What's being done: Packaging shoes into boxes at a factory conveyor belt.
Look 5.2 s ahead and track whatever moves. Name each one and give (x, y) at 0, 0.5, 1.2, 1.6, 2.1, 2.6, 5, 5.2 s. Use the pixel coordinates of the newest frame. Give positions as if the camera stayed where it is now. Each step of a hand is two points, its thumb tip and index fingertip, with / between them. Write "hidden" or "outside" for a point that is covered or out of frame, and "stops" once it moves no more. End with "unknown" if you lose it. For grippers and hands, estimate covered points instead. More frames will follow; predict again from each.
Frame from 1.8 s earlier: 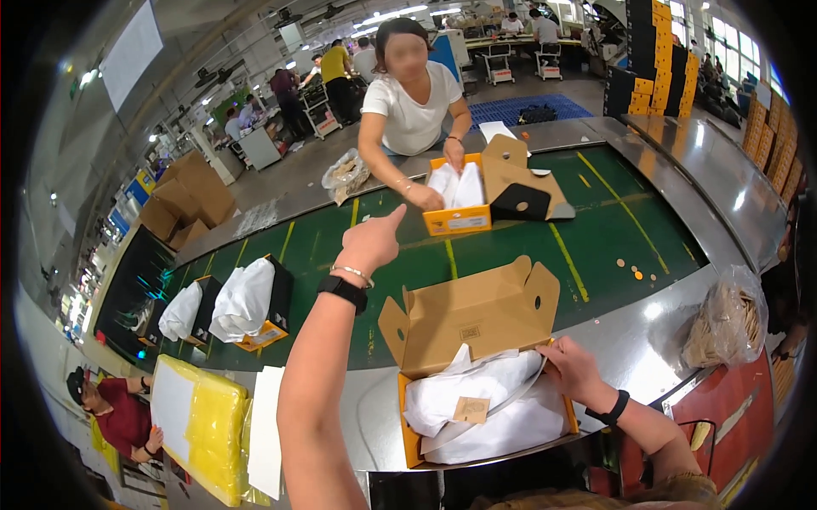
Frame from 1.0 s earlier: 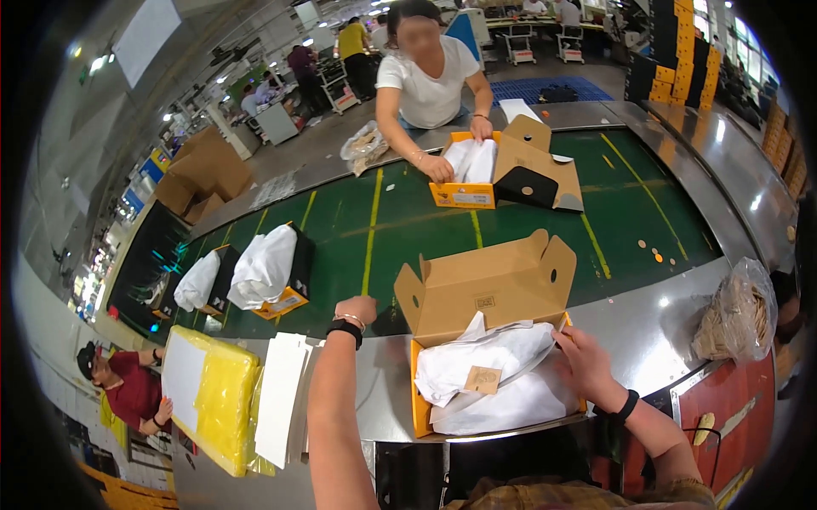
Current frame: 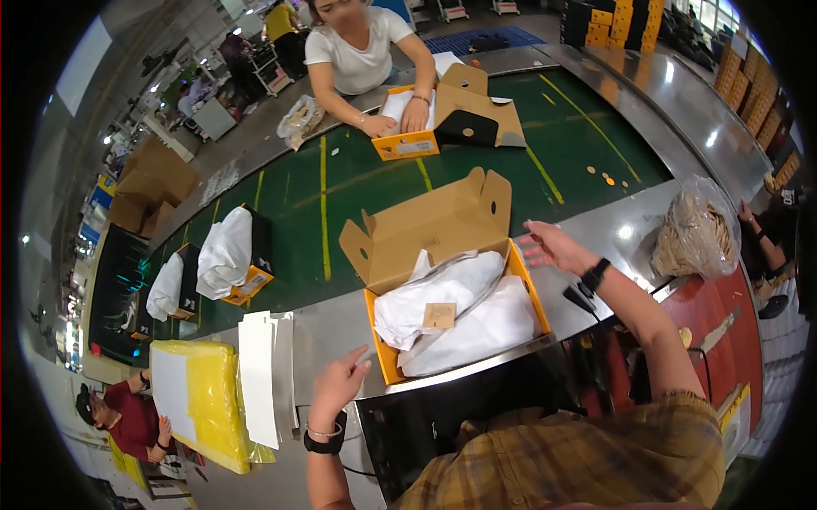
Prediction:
black and orange shoe box: (453, 300) (451, 301) (450, 293) (448, 288) (443, 284) (441, 287) (443, 331) (445, 320)
left hand: (371, 366)/(366, 352) (339, 300)/(344, 299) (336, 254)/(346, 259) (330, 255)/(340, 259) (327, 271)/(338, 276) (334, 281)/(340, 290) (357, 350)/(347, 340) (350, 345)/(346, 341)
right hand: (530, 224)/(523, 228) (504, 173)/(473, 196) (484, 159)/(462, 174) (487, 155)/(466, 170) (489, 158)/(466, 169) (488, 164)/(468, 173) (520, 295)/(514, 280) (527, 282)/(518, 272)

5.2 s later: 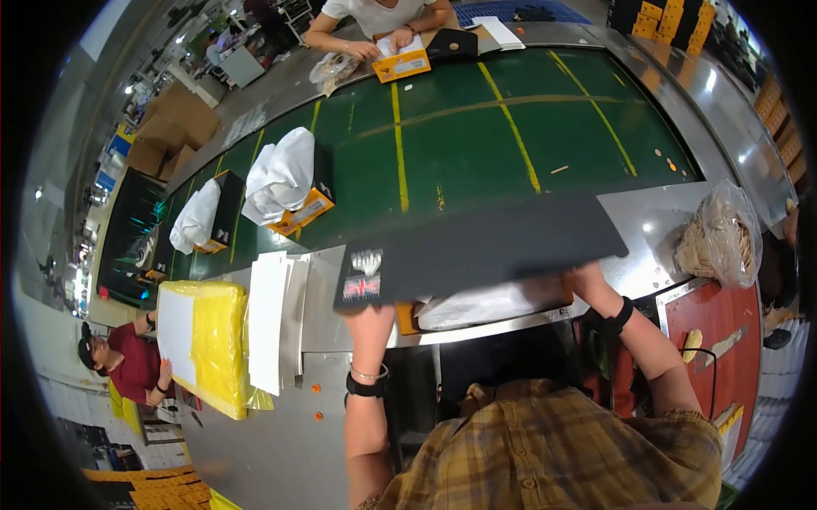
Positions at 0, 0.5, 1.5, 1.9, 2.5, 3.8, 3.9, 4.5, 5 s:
black and orange shoe box: (483, 270) (468, 243) (466, 250) (465, 239) (458, 254) (459, 262) stops
left hand: (384, 285)/(380, 281) (429, 310)/(419, 282) (348, 265)/(338, 256) (337, 204)/(339, 209) (462, 326)/(466, 303) (487, 346)/(470, 313) (487, 347)/(468, 315) (409, 339)/(410, 340) (414, 351)/(415, 347)
right hand: (565, 245)/(557, 234) (546, 151)/(539, 151) (545, 162)/(540, 164) (553, 173)/(546, 169) (551, 181)/(541, 181) (537, 290)/(540, 288) (535, 293)/(539, 294) (533, 294)/(537, 294) (530, 298)/(531, 292)

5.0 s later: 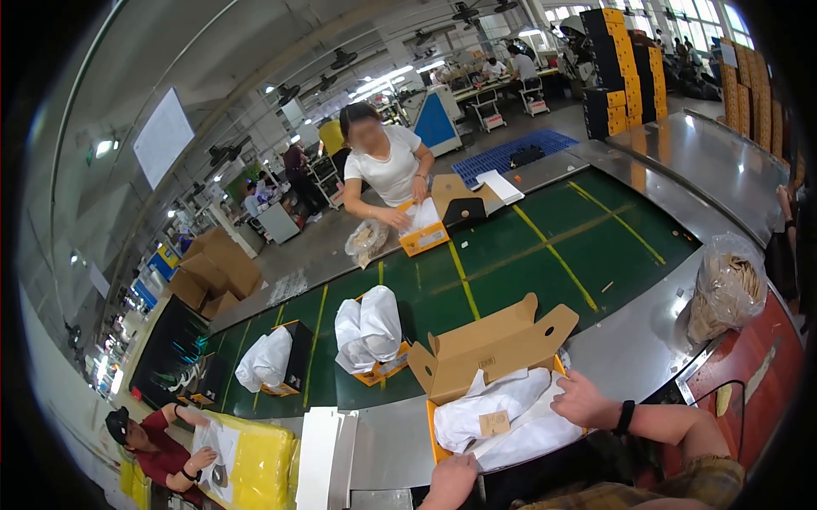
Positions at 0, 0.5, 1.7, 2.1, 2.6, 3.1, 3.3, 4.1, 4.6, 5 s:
black and orange shoe box: (500, 398) (500, 398) (501, 418) (495, 424) (511, 438) (502, 439) (502, 443) (495, 442) (492, 445) (490, 417)
left hand: (472, 469)/(472, 467) (458, 460)/(460, 452) (418, 444)/(410, 441) (414, 448)/(403, 442) (430, 472)/(424, 466) (448, 458)/(448, 434) (452, 467)/(449, 442) (430, 440)/(415, 413) (407, 474)/(420, 465) (418, 457)/(421, 441)
right hand: (565, 411)/(566, 406) (574, 340)/(565, 349) (572, 378)/(565, 360) (571, 396)/(562, 386) (573, 430)/(569, 404) (556, 417)/(545, 393) (553, 422)/(544, 399) (530, 435)/(523, 411) (561, 426)/(555, 410) (587, 353)/(558, 346)

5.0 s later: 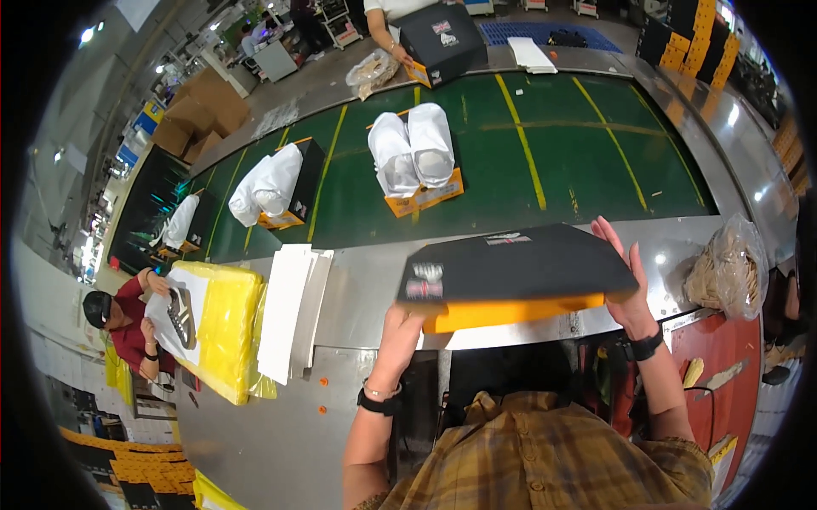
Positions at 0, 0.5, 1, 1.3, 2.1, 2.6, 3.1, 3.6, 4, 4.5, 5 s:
black and orange shoe box: (513, 278) (500, 221) (496, 224) (493, 226) (494, 231) (494, 236) (511, 293) (502, 303) (478, 308) (497, 299) (751, 148)
left hand: (428, 310)/(433, 291) (411, 205)/(405, 223) (399, 224)/(396, 237) (399, 222)/(395, 236) (397, 241)/(386, 247) (405, 259)/(407, 240) (420, 312)/(415, 295) (404, 295)/(396, 275) (402, 303)/(404, 289) (376, 294)/(408, 281) (413, 317)/(418, 305)
right hand: (633, 242)/(598, 224) (596, 179)/(584, 162) (590, 184)/(577, 171) (590, 184)/(577, 170) (594, 180)/(574, 172) (578, 219)/(569, 211) (592, 310)/(590, 268) (565, 314)/(578, 286) (555, 318)/(560, 294) (585, 342)/(564, 330) (760, 197)/(753, 199)

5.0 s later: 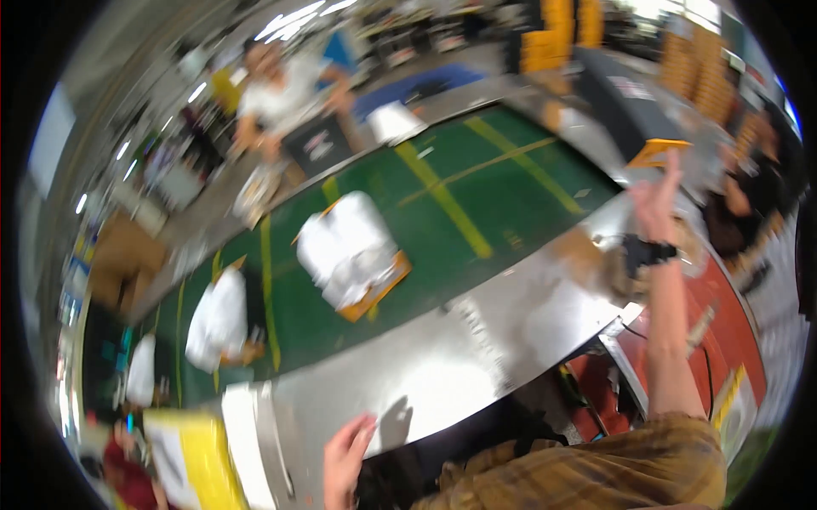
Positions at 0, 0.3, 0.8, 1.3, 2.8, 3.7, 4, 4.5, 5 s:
black and orange shoe box: (631, 112) (613, 116) (583, 123) stops
orange rubber finger cot: (314, 501) (314, 501) hidden hidden (427, 396) (420, 405) (418, 409) (414, 414) (432, 433)
left hand: (365, 434)/(367, 421) (399, 438)/(398, 424) (323, 505)/(310, 503) (305, 484)/(308, 483) (417, 401)/(420, 393) (426, 410)/(436, 415) (420, 411)/(431, 415) (409, 416)/(426, 421) (418, 427)/(435, 432)
right hand: (653, 164)/(647, 166) (492, 338)/(480, 313) (446, 402)/(430, 388) (422, 426)/(409, 414) (432, 393)/(428, 397) (436, 402)/(428, 400) (437, 410)/(428, 408) (431, 417)/(428, 411) (437, 429)/(429, 426)

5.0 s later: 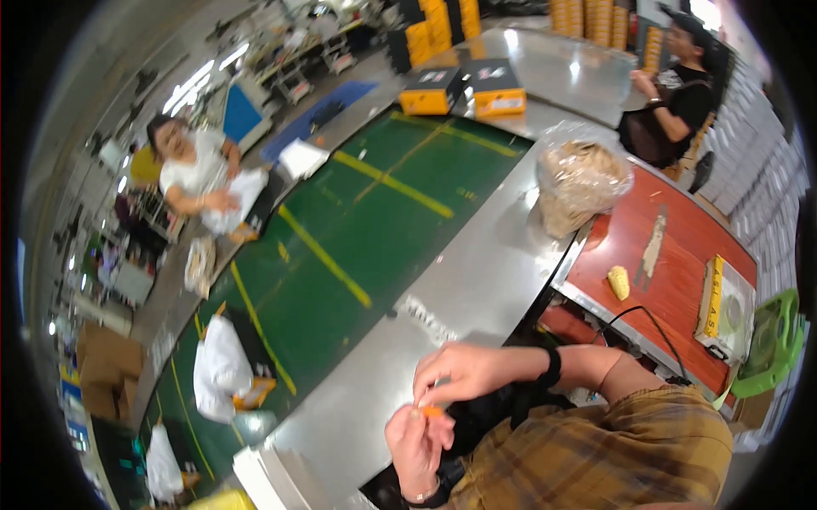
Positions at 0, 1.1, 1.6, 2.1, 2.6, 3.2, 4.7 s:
orange rubber finger cot: (431, 412) (406, 403) (397, 423) (389, 419) (413, 424) outside (362, 445)
orange rubber finger cot: outside outside outside outside outside outside (389, 431)
left hand: (412, 408)/(431, 409) (386, 406)/(409, 404) (382, 424)/(410, 419) (378, 412)/(389, 391) (431, 451)/(425, 432) outside (390, 446)/(378, 444)
right hand: (428, 404)/(421, 404) (415, 401)/(412, 404) (403, 420)/(397, 418) (398, 441)/(372, 429) (395, 463)/(386, 460) (396, 442)/(391, 439) (393, 433)/(394, 426)

